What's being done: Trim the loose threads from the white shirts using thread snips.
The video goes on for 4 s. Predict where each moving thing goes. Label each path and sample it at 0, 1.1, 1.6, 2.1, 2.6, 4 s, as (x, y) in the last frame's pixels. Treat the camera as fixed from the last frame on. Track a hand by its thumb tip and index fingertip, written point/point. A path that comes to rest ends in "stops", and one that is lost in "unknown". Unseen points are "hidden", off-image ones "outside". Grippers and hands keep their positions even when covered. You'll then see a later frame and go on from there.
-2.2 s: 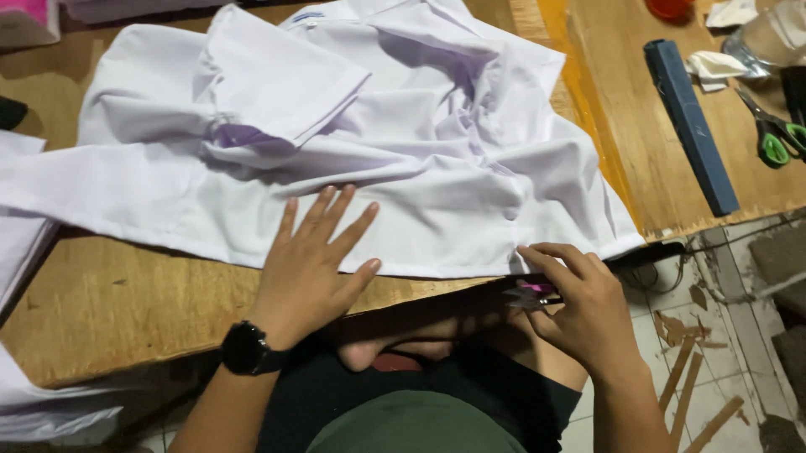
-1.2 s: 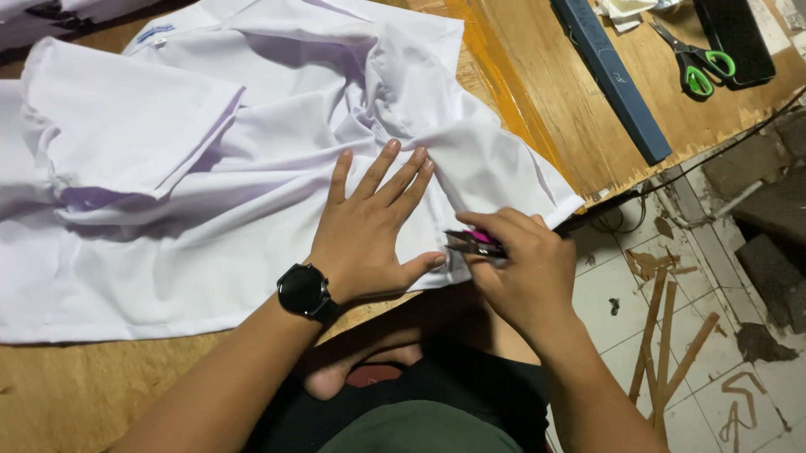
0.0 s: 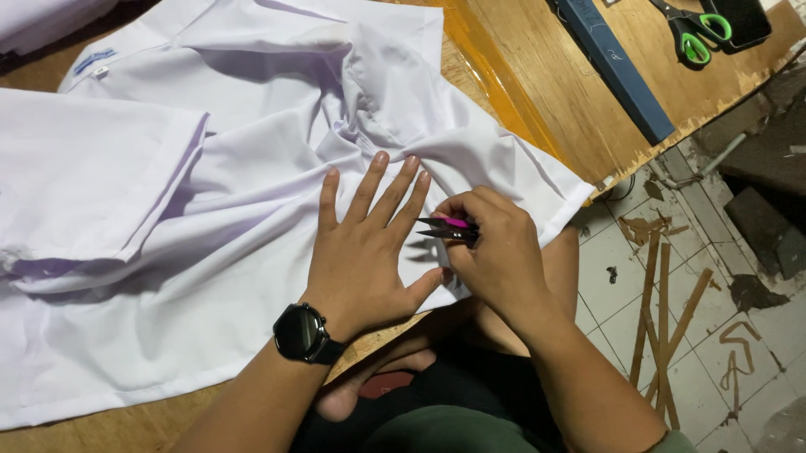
white short-sleeved shirt: (239, 208) (239, 208) (239, 208) (239, 208) (239, 208) (245, 235)
pink and black thread snips: (451, 229) (539, 289) (499, 252) (650, 282) (558, 278) (473, 154)
left hand: (445, 272)/(430, 174) (431, 299)/(426, 296) (435, 307)/(433, 288) (433, 306)/(434, 286) (436, 306)/(433, 283) (368, 192)/(335, 175)
right hand: (465, 245)/(443, 218) (510, 284)/(506, 256) (501, 237)/(504, 240) (618, 262)/(636, 240) (540, 253)/(534, 262) (455, 170)/(487, 128)

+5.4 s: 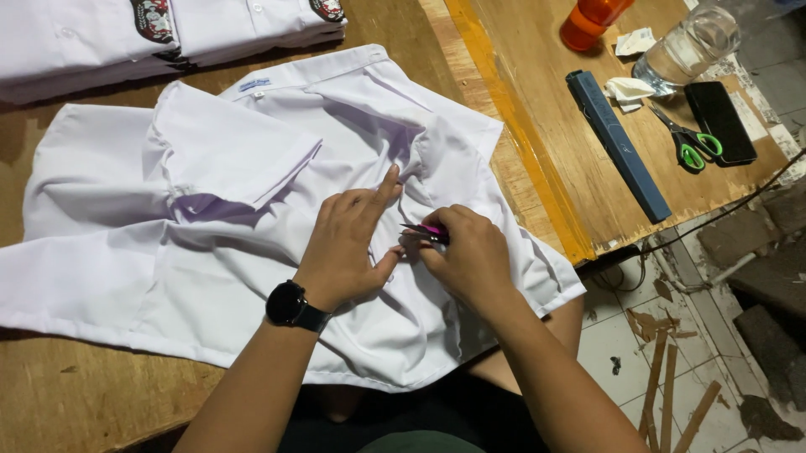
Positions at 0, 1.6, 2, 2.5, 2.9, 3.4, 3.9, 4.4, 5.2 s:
white short-sleeved shirt: (302, 226) (227, 230) (264, 258) (268, 270) (274, 269) (234, 208) (258, 253) (253, 254) (230, 239)
pink and black thread snips: (428, 232) (452, 6) (434, 130) (440, 144) (460, 124) (429, 32) (452, 167) (372, 128) (306, 190)
left hand: (398, 253)/(398, 167) outside (286, 250)/(266, 211) (243, 251)/(214, 205) (192, 160)/(184, 167) (20, 157)/(17, 180) (229, 143)/(193, 85) (198, 157)/(201, 179) (204, 142)/(200, 96)
right hand: (425, 245)/(428, 229) outside/(409, 14) (413, 128)/(416, 136) (434, 156)/(436, 126) (441, 139)/(431, 131) (413, 30)/(398, 30) (445, 176)/(415, 142) (340, 135)/(332, 120) (250, 175)/(267, 145)

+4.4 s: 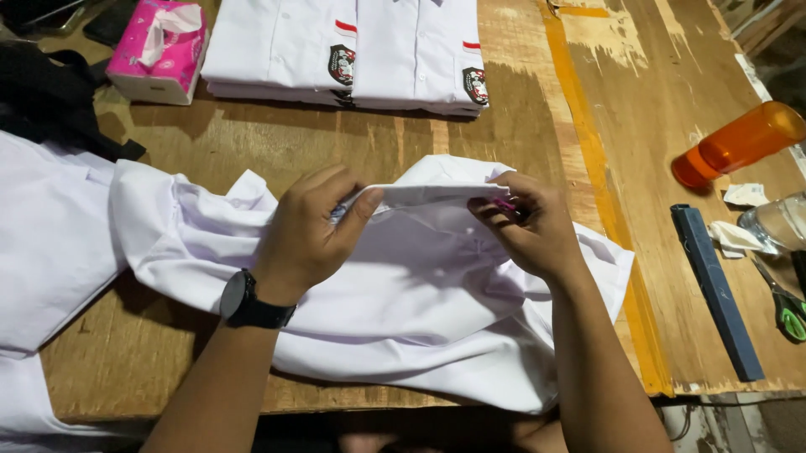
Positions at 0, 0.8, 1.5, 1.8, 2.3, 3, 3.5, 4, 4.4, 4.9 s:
white short-sleeved shirt: (378, 283) (371, 265) (376, 257) (379, 249) (373, 245) (370, 256) (404, 244) (364, 262) (407, 271) (416, 280)
pink and black thread snips: (509, 206) (450, 245) (428, 272) (447, 223) (512, 212) (481, 218) (480, 335) (587, 307) (550, 237) (618, 207)
left hand: (379, 192)/(366, 208) (385, 181)/(390, 143) (387, 184)/(386, 146) (379, 172)/(378, 137) (326, 147)/(325, 123) (448, 251)/(449, 252) (468, 263)/(469, 271) (401, 249)/(400, 259) (421, 339)/(416, 362) (291, 278)/(312, 277)
right hand: (477, 203)/(475, 189) (404, 216)/(430, 198) (414, 234)/(415, 232) (464, 204)/(425, 225) (455, 207)/(501, 171) (481, 226)/(484, 215) (478, 302)/(476, 295) (539, 278)/(563, 251) (517, 218)/(535, 226) (587, 185)/(613, 231)

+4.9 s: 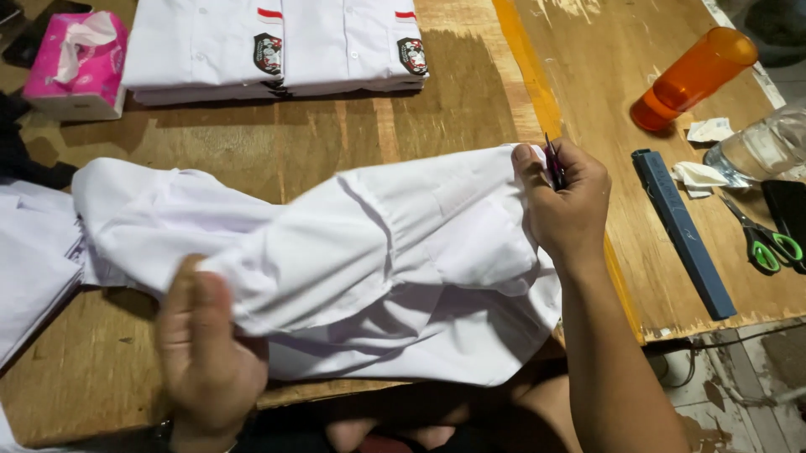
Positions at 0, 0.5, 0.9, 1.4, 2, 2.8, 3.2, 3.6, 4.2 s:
white short-sleeved shirt: (346, 264) (332, 254) (281, 276) (338, 272) (337, 280) (327, 273) (328, 267) (323, 250) (329, 243)
pink and black thread snips: (554, 165) (562, 149) (432, 270) (496, 251) (500, 295) (496, 330) (483, 202) (418, 210) (415, 223)
left hand: (202, 278)/(232, 275) (133, 200)/(165, 230) (291, 173)/(325, 84) (314, 213)/(316, 225) (295, 215)/(308, 230) (406, 304)/(281, 101) (352, 199)/(327, 215) (351, 164)/(354, 152) (368, 219)/(370, 183)
right hand: (522, 146)/(551, 190) (530, 126)/(561, 178) (375, 254)/(402, 186) (463, 214)/(470, 213) (468, 262)/(472, 254) (441, 250)/(448, 258) (433, 174)/(444, 145) (374, 206)/(376, 189) (382, 217)/(390, 219)

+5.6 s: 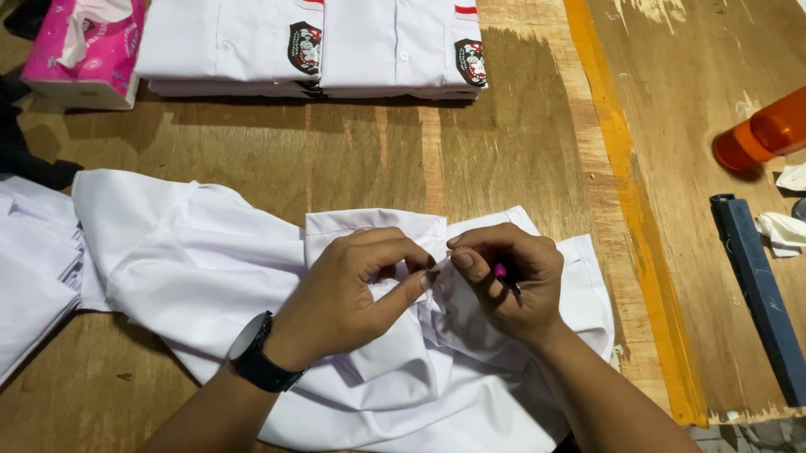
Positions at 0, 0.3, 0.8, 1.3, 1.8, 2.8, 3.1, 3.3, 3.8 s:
white short-sleeved shirt: (359, 327) (360, 329) (357, 326) (341, 336) stops
pink and black thread snips: (506, 277) (494, 257) (473, 256) (502, 268) (485, 281) (475, 267) stops
left hand: (428, 279)/(429, 275) (424, 260)/(423, 266) (419, 256)/(419, 260) (431, 267)/(433, 270) (431, 260)/(432, 264) stops
right hand: (461, 252)/(457, 246) (432, 276)/(441, 249) (421, 287)/(431, 265) (492, 287)/(473, 270) (451, 303)/(432, 279) (463, 285)/(454, 258) (457, 287)/(456, 266) (454, 286)/(452, 263) (454, 280)/(449, 263)

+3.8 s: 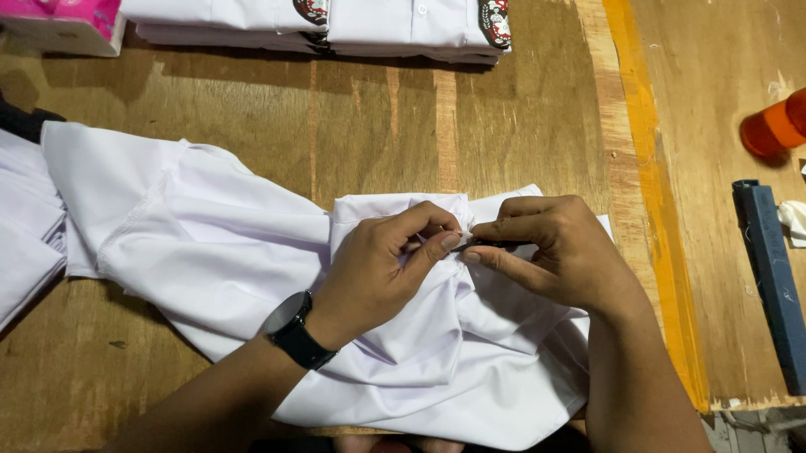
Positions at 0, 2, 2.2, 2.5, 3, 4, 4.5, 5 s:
white short-sleeved shirt: (353, 315) (359, 356) (359, 356) (359, 356) (369, 341) (379, 313) (347, 307) (347, 309)
pink and black thread snips: (491, 242) hidden hidden (531, 217) (504, 243) (505, 235) (524, 252) (511, 242)
left hand: (455, 237)/(454, 241) outside outside outside (432, 290)/(439, 265) (448, 224)/(447, 214) (448, 263)/(449, 258) (450, 257)/(453, 254)

